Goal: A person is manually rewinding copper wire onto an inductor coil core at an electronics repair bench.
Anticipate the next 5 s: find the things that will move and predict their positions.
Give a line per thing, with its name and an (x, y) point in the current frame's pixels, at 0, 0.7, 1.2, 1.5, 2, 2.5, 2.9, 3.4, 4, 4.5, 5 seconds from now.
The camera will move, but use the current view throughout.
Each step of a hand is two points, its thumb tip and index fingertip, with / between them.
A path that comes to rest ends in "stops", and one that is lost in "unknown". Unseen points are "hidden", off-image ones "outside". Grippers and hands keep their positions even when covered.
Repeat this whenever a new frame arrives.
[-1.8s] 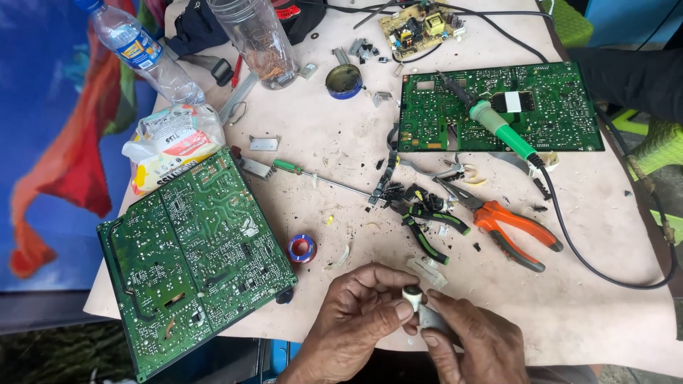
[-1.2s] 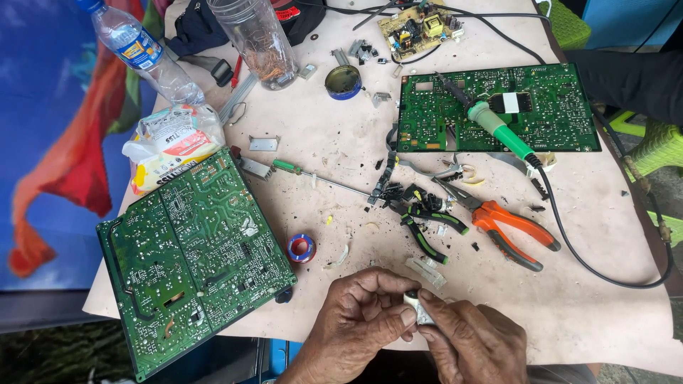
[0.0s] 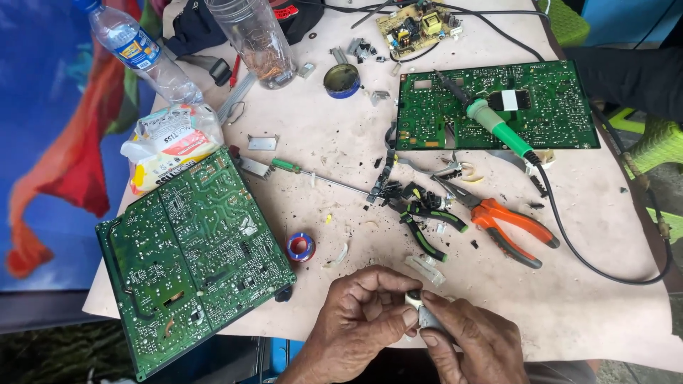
flat metal blade: (430, 318) (479, 313) (430, 309) (439, 308) (437, 303) (440, 300) (440, 300) (444, 309) (449, 323) (434, 324) (437, 322)
right hand: (426, 329)/(425, 295) (478, 335)/(480, 281) (443, 320)/(431, 309) (445, 310)/(444, 304) (443, 307)/(444, 310) (445, 306)/(440, 304) (442, 306)/(431, 308) (438, 309)/(443, 331) (460, 337)/(436, 303) (433, 340)/(420, 297) (435, 335)/(424, 300)

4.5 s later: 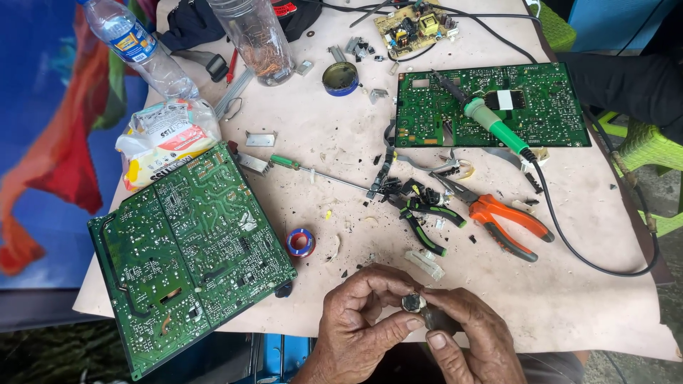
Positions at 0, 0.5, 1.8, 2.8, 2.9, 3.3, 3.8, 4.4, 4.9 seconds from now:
small inductor coil wrapped in white tape: (413, 303) (417, 304) (409, 283) (405, 274) (404, 276) (407, 278) (410, 289) (414, 296) (409, 281)
flat metal blade: (435, 318) (438, 316) hidden (445, 295) (435, 300) (426, 300) stops
curled strip of cream tape: hidden hidden (436, 280) (452, 270) stops
left hand: (417, 315)/(411, 295) (421, 315)/(414, 295) (416, 302)/(422, 271) (396, 280)/(406, 263) (401, 283)/(412, 265) (408, 290)/(407, 263) (411, 299)/(413, 278) (412, 306)/(413, 287) (413, 300)/(402, 274)
right hand: (435, 333)/(421, 291) (437, 329)/(425, 295) (476, 307)/(458, 282) (441, 309)/(440, 274) (434, 309)/(428, 279) (428, 312)/(425, 274) (430, 312)/(423, 285) (434, 318)/(424, 285) (431, 320)/(422, 286)

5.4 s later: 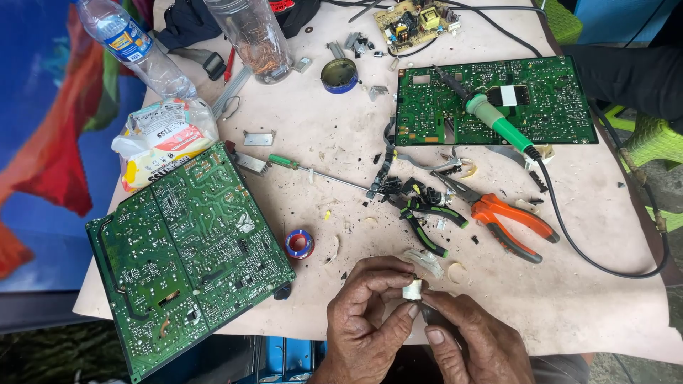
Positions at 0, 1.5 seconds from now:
flat metal blade: (433, 315) (430, 300)
right hand: (433, 330)/(425, 292) (439, 314)/(431, 295)

